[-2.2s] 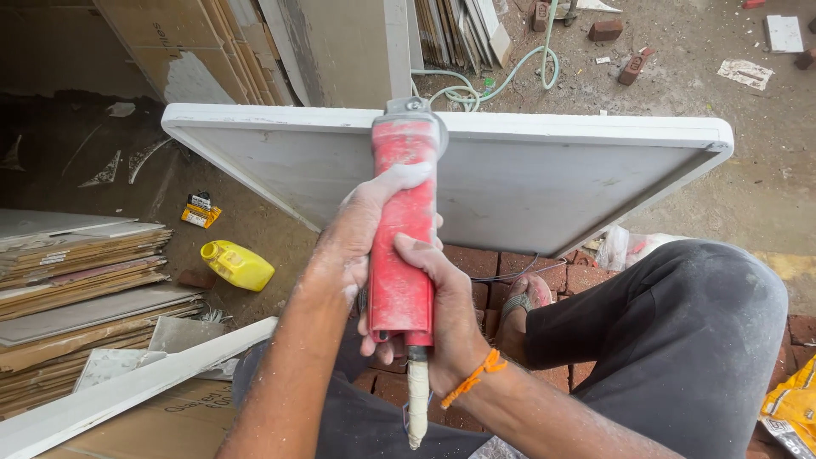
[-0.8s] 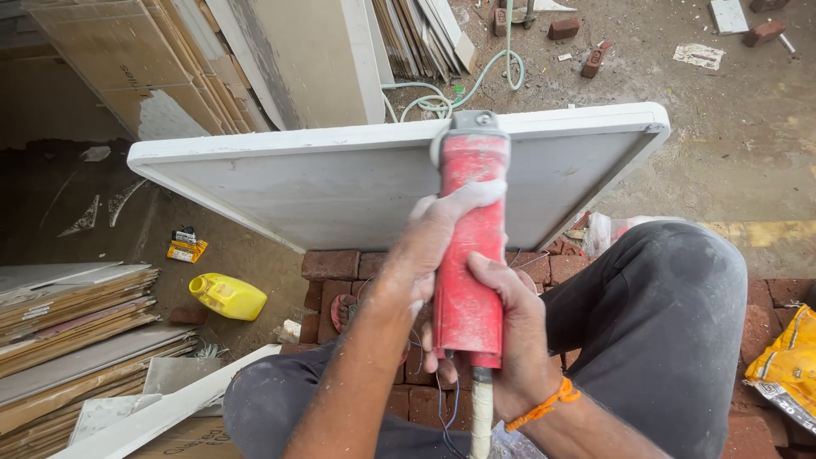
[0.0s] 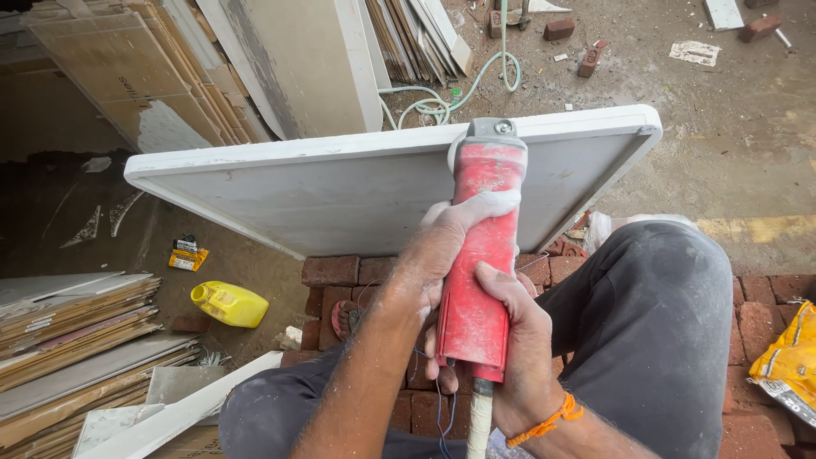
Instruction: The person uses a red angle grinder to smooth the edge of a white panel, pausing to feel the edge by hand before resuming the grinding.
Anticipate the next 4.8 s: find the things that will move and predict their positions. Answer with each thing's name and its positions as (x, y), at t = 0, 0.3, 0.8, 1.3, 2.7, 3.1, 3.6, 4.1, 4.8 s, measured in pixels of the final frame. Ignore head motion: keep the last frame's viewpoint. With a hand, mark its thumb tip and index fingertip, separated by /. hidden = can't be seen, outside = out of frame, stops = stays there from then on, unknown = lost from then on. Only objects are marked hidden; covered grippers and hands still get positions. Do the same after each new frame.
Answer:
red angle grinder: (481, 249) (464, 246) (383, 245) (282, 283) (210, 348) (210, 345) (203, 346) (204, 345) (217, 344)
left hand: (498, 194)/(496, 218) (483, 194)/(488, 223) (389, 193)/(406, 221) (269, 261)/(305, 258) (184, 337)/(219, 320) (184, 336)/(219, 319) (176, 335)/(206, 314) (180, 334)/(208, 316) (198, 327)/(226, 314)
right hand: (481, 262)/(435, 294) (470, 264)/(428, 298) (386, 262)/(358, 301) (408, 284)/(424, 240) (461, 179)/(467, 114) (306, 196)/(288, 132) (400, 178)/(381, 127) (377, 174)/(355, 118) (431, 186)/(408, 125)

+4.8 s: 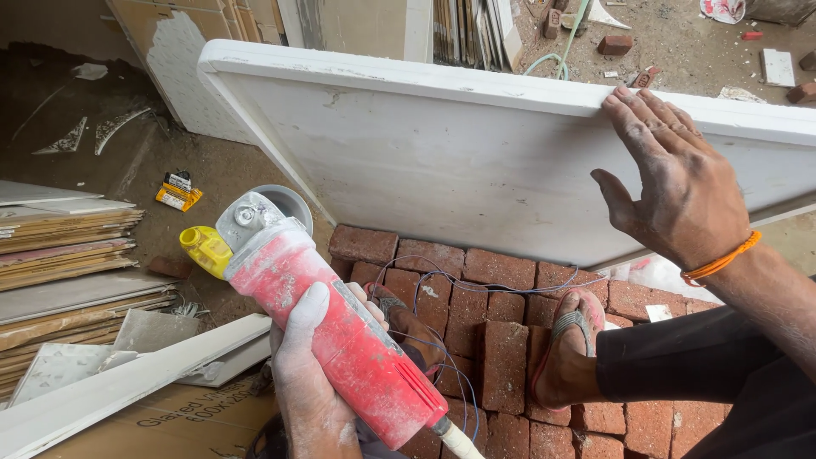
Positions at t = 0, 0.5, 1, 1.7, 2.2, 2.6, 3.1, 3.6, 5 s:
red angle grinder: (326, 316) (334, 317) (413, 293) (492, 225) (493, 227) (491, 232) (491, 236) (488, 237) (610, 248)
left hand: (316, 292)/(331, 281) (328, 294)/(333, 278) (426, 267)/(431, 258) (528, 161)/(515, 181) (534, 158)/(521, 189) (530, 168)/(518, 192) (532, 172)/(518, 197) (527, 173)/(513, 196) (638, 193)/(613, 180)
right hand: (601, 177)/(611, 99) (513, 186)/(522, 132) (484, 339)/(429, 363) (519, 271)/(446, 298) (516, 276)/(443, 304) (509, 285)/(438, 305) (513, 288)/(437, 313) (504, 290)/(433, 314) (639, 295)/(575, 292)

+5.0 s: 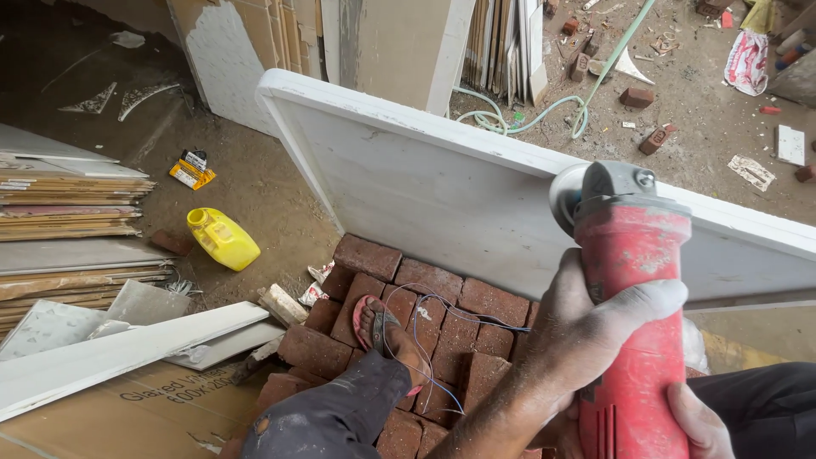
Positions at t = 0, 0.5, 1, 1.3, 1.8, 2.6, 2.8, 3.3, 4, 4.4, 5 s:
red angle grinder: (631, 325) (618, 326) (602, 323) (607, 329) (496, 297) (526, 310) (530, 310) (566, 325) (552, 314) (550, 319) (568, 321)
left hand: (678, 292)/(648, 263) (655, 294)/(643, 290) (626, 278)/(598, 253) (630, 282)/(600, 258) (521, 246)/(519, 233) (565, 267)/(552, 258) (571, 267)/(559, 265) (619, 286)/(595, 285) (597, 270)/(579, 275) (602, 278)/(577, 284) (618, 281)/(590, 291)
right hand: (650, 373)/(583, 354) (661, 384)/(604, 354) (649, 387)/(595, 363) (652, 391)/(600, 361) (528, 341)/(464, 354) (547, 351)/(482, 348) (540, 356)/(469, 362) (581, 371)/(510, 357) (557, 359)/(481, 364) (559, 368)/(486, 366) (578, 368)/(500, 368)

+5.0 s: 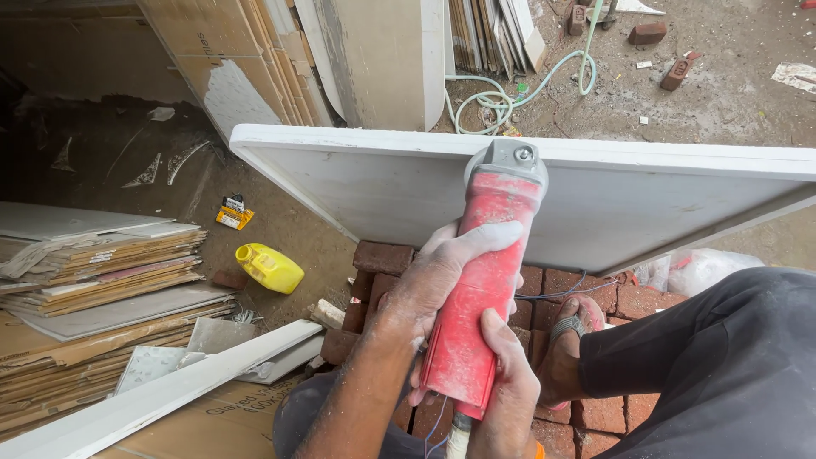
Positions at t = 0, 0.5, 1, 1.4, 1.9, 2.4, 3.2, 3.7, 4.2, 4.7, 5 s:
red angle grinder: (485, 274) (507, 279) (375, 243) (526, 282) (379, 249) (416, 258) (451, 265) (448, 263) (487, 272) (484, 274) (510, 280)
left hand: (510, 229)/(508, 243) (533, 229)/(534, 238) (378, 190)/(396, 218) (550, 233)/(548, 237) (386, 195)/(401, 219) (432, 213)/(441, 229) (461, 209)/(469, 230) (467, 212)/(472, 238) (507, 221)/(506, 238) (506, 225)/(505, 239) (525, 230)/(524, 244)
right hand: (499, 313)/(437, 327) (530, 320)/(476, 323) (394, 268)/(357, 296) (536, 329)/(480, 325) (396, 274)/(358, 303) (441, 291)/(391, 322) (468, 301)/(417, 328) (472, 301)/(421, 327) (505, 312)/(448, 334) (512, 312)/(453, 336) (526, 320)/(472, 340)

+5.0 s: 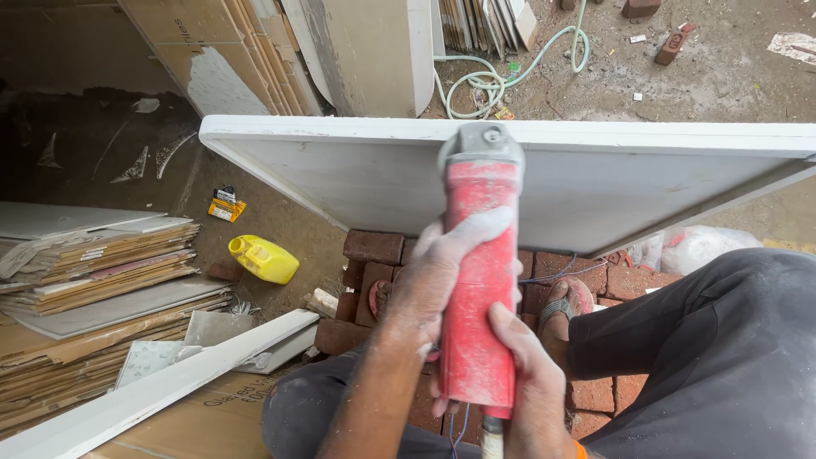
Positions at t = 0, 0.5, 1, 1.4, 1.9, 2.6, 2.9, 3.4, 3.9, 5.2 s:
red angle grinder: (481, 266) (401, 245) (457, 259) (324, 235) (373, 246) (323, 246) (259, 246) (223, 283) (189, 303) (184, 310)
left hand: (493, 215)/(496, 228) (410, 193)/(424, 212) (453, 206)/(467, 199) (313, 180)/(341, 191) (367, 191)/(398, 187) (314, 192)/(347, 186) (238, 209)/(271, 205) (192, 264)/(221, 254) (146, 288)/(186, 271) (136, 300)/(175, 279)
right hand: (497, 307)/(445, 329) (425, 274)/(381, 307) (486, 286)/(453, 305) (346, 244)/(324, 281) (396, 270)/(366, 294) (334, 270)/(316, 303) (302, 257)/(299, 304) (470, 173)/(491, 91) (274, 173)/(246, 102) (288, 154)/(263, 97)

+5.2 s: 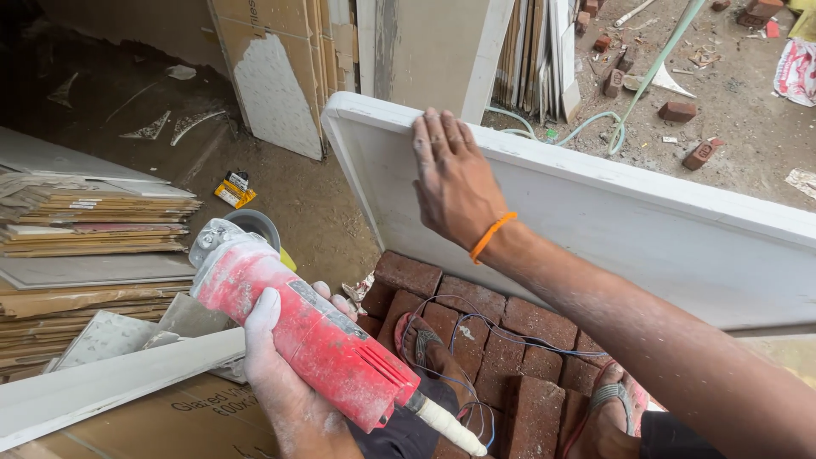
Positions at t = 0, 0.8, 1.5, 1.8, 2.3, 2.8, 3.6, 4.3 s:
red angle grinder: (301, 319) (318, 316) (331, 309) (339, 307) (422, 332) (654, 337) (657, 287) (634, 276)
left hand: (263, 297)/(292, 280) (281, 288)/(319, 278) (302, 279)/(336, 273) (312, 276)/(350, 275) (417, 301)/(419, 282) (695, 308)/(632, 268) (684, 243)/(621, 220) (655, 230)/(587, 218)
right hand: (422, 177)/(423, 117) (593, 240)/(600, 175) (536, 214)/(535, 147) (533, 211)/(533, 145) (549, 377)/(522, 337) (713, 385)/(622, 410) (716, 310)/(637, 322) (691, 293)/(619, 312)

